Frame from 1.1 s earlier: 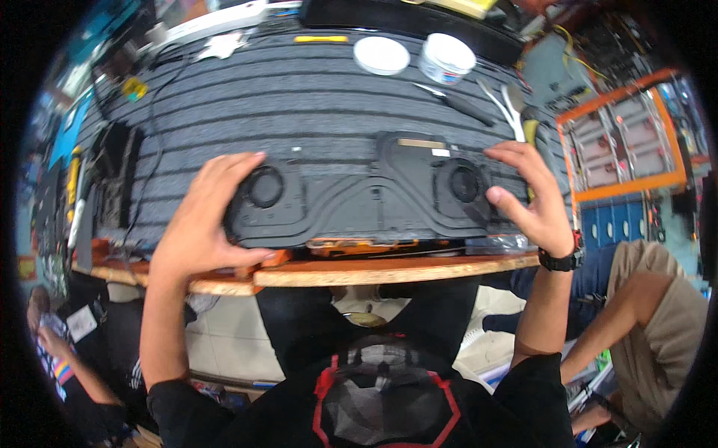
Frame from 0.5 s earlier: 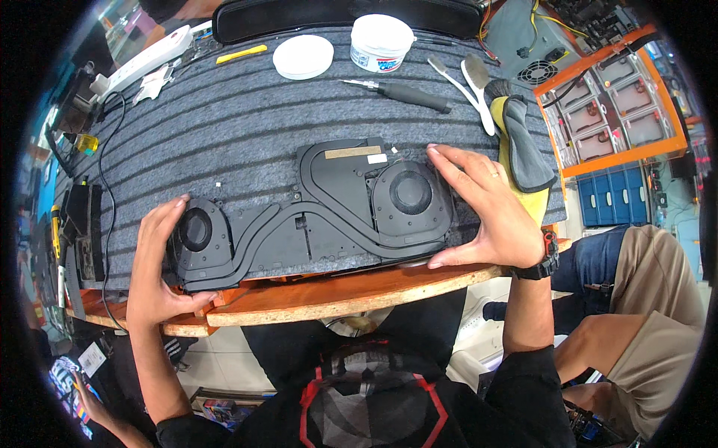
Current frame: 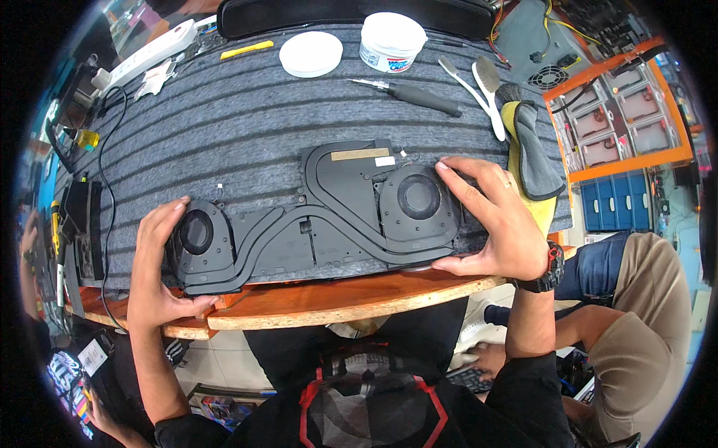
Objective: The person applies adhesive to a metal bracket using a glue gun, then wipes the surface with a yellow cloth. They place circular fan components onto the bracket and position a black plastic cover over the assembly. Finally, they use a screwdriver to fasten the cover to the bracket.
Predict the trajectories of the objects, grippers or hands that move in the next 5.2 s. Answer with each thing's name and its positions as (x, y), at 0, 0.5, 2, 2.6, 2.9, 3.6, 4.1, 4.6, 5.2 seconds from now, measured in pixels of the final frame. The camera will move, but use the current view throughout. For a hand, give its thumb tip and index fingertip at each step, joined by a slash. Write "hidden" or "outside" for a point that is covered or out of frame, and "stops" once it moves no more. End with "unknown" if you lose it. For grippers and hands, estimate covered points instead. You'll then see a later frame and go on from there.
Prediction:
black dual-fan laptop heatsink assembly: (323, 222) (321, 221) (305, 217) stops
dark gray handled screwdriver: (415, 96) (415, 96) (413, 95) (476, 85) (481, 88) (448, 63) (275, 35) (274, 31) (289, 14)
tiny screw: hidden hidden hidden hidden hidden hidden (174, 129) (171, 128) (159, 117)
left hand: (216, 298)/(182, 206) (215, 297)/(181, 199) (215, 299)/(174, 182) (192, 75)/(194, 67) (200, 69)/(198, 65) (209, 106)/(214, 103) (149, 139)/(173, 129) (147, 138)/(170, 127) (135, 131)/(163, 118)
right hand: (441, 261)/(440, 168) (432, 263)/(425, 170) (470, 145)/(473, 117) (498, 80)/(494, 70) (502, 81)/(500, 72) (530, 59)/(512, 12) outside outside outside

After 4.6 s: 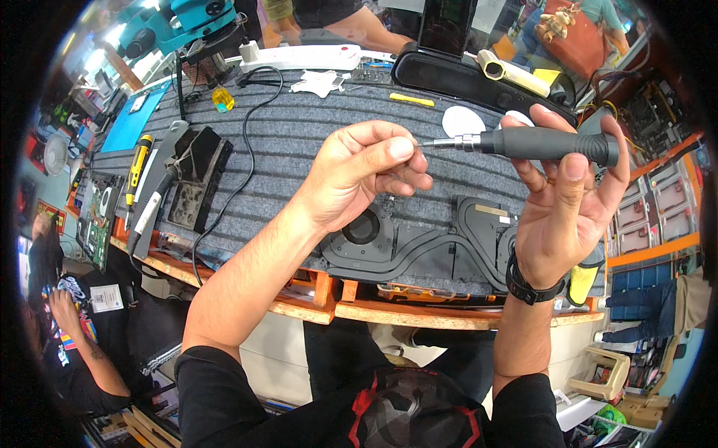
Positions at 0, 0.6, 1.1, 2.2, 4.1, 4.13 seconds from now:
black dual-fan laptop heatsink assembly: (440, 245) (440, 245) (440, 245) (426, 253) (420, 254) (418, 248)
dark gray handled screwdriver: (533, 143) (524, 128) (511, 99) (427, 187) (358, 218) (357, 216)
tiny screw: (417, 144) (418, 133) (431, 131) (366, 235) hidden hidden
left hand: (396, 140)/(409, 142) (397, 130)/(408, 133) (389, 148)/(396, 117) (335, 274)/(359, 199) (324, 263)/(356, 216) (323, 260)/(354, 213)
right hand: (582, 162)/(601, 113) (557, 132)/(596, 112) (509, 117)/(565, 76) (410, 211)/(476, 109) (359, 269)/(333, 186) (360, 264)/(334, 184)

